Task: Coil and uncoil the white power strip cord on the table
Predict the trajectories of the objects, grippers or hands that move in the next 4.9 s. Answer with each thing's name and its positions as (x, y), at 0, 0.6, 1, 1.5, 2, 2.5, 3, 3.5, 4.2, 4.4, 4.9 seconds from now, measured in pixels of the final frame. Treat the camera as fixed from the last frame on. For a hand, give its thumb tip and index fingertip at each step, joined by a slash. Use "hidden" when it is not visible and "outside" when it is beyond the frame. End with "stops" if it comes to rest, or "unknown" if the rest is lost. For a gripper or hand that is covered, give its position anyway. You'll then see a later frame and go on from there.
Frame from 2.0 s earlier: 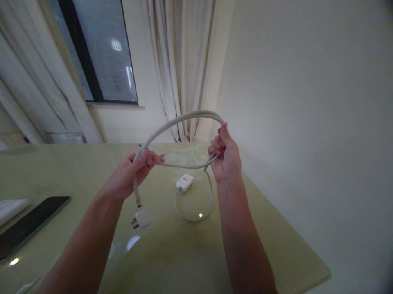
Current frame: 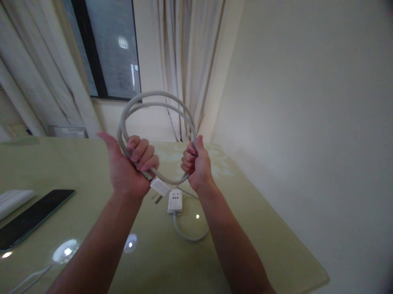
white power strip with cord: (167, 159) (171, 159) (172, 159) (173, 161) (173, 161) (198, 158) (214, 153) (204, 150) (167, 158) (166, 159) (171, 156)
left hand: (112, 122)/(131, 152) (129, 123)/(138, 150) (142, 126)/(147, 153) (156, 134)/(160, 153) (149, 134)/(171, 143) (155, 136)/(161, 139) (198, 165)/(214, 171) (142, 153)/(143, 150) (170, 150)/(167, 158) (177, 152)/(171, 157) (178, 155)/(180, 146)
right hand: (201, 128)/(194, 154) (207, 131)/(197, 153) (179, 139)/(184, 163) (173, 142)/(175, 164) (152, 166)/(151, 164) (188, 136)/(186, 141) (210, 129)/(208, 134) (214, 130)/(211, 134) (163, 168)/(167, 169) (162, 174)/(167, 174) (167, 168)/(167, 170)

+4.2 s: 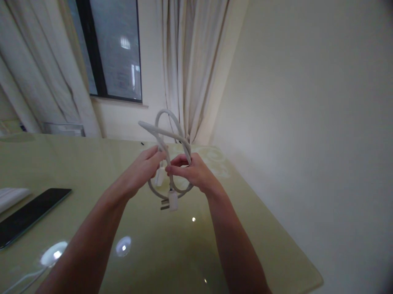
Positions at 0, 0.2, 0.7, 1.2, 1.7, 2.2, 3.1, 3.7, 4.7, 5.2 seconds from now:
white power strip with cord: (168, 159) (167, 161) (172, 158) (173, 155) (183, 160) (167, 174) (178, 171) (178, 174) (176, 177) (181, 170)
left hand: (171, 151)/(168, 159) (178, 153)/(172, 158) (179, 156)/(181, 148) (169, 142)/(169, 147) (178, 153)/(175, 162) (164, 153)/(171, 154) (174, 166)/(179, 169) (171, 166)/(177, 189) (175, 156)/(177, 154) (160, 139)/(173, 149)
right hand: (163, 169)/(167, 170) (162, 175)/(167, 175) (168, 169)/(167, 171) (184, 143)/(180, 147) (195, 147)/(196, 153) (178, 164)/(177, 166) (192, 140)/(190, 145) unknown

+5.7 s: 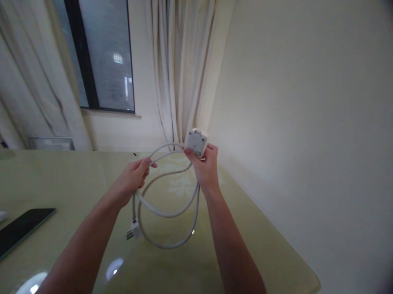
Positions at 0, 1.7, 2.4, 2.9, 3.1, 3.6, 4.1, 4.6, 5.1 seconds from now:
white power strip with cord: (170, 184) (170, 243) (142, 225) (164, 210) (164, 212) (189, 204) (199, 200) (185, 204) (162, 205)
left hand: (153, 156)/(156, 167) (193, 169)/(188, 185) (166, 140)/(157, 166) (158, 138)/(154, 153) (154, 136)/(152, 156) (160, 148)/(167, 176) (178, 182)/(172, 200) (163, 210)/(147, 229) (113, 193)/(114, 209)

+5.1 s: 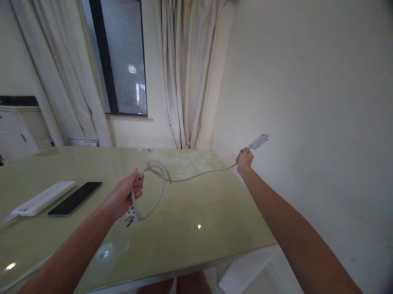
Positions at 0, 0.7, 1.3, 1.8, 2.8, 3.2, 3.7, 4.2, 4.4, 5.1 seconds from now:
white power strip with cord: (172, 181) (167, 185) (165, 167) (178, 163) (176, 154) (184, 159) (188, 157) (185, 154) (180, 150) (173, 153)
left hand: (140, 171)/(142, 180) (165, 176)/(159, 185) (181, 176)/(183, 177) (173, 156)/(171, 153) (157, 141)/(159, 143) (117, 148)/(123, 142) (171, 150)/(174, 152) (187, 164)/(184, 154) (188, 161)/(182, 155) (171, 149)/(173, 149)

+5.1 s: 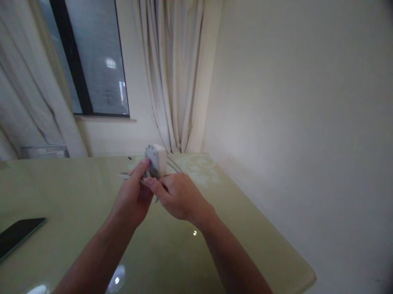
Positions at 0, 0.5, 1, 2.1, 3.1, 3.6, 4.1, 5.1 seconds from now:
white power strip with cord: (155, 167) (149, 171) (178, 177) (172, 183) (170, 208) (170, 214) (164, 214) (163, 193)
left hand: (151, 161)/(155, 160) (159, 160)/(153, 159) (147, 167)/(138, 178) (148, 182)/(139, 183) (151, 220)/(156, 203) (149, 213)/(156, 205) (149, 212)/(152, 203) (162, 209)/(168, 199)
right hand: (143, 181)/(158, 201) (152, 171)/(158, 170) (268, 138)/(253, 138) (202, 140)/(200, 152) (169, 185)/(171, 189) (171, 195)/(170, 193) (154, 234)/(164, 199) (155, 209)/(152, 206)

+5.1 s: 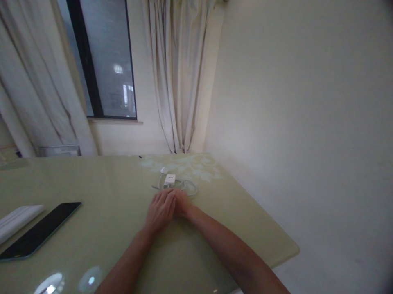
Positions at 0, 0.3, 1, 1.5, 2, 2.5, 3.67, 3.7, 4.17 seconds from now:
white power strip with cord: (173, 186) (156, 200) (147, 200) (114, 197) (113, 197) (114, 197) (149, 199) (154, 200) (168, 202)
left hand: (173, 198)/(177, 192) (176, 210)/(175, 193) (164, 207)/(161, 194) (131, 204)/(136, 191) (150, 197)/(148, 188) (151, 197)/(150, 191) (174, 214)/(174, 202) (178, 216)/(179, 205) (155, 198)/(146, 192)
right hand: (165, 200)/(162, 198) (168, 223)/(163, 202) (171, 209)/(173, 192) (168, 211)/(171, 195) (164, 215)/(166, 198) (163, 214)/(166, 198) (178, 190)/(178, 188) (180, 189)/(179, 187) (169, 206)/(174, 198)

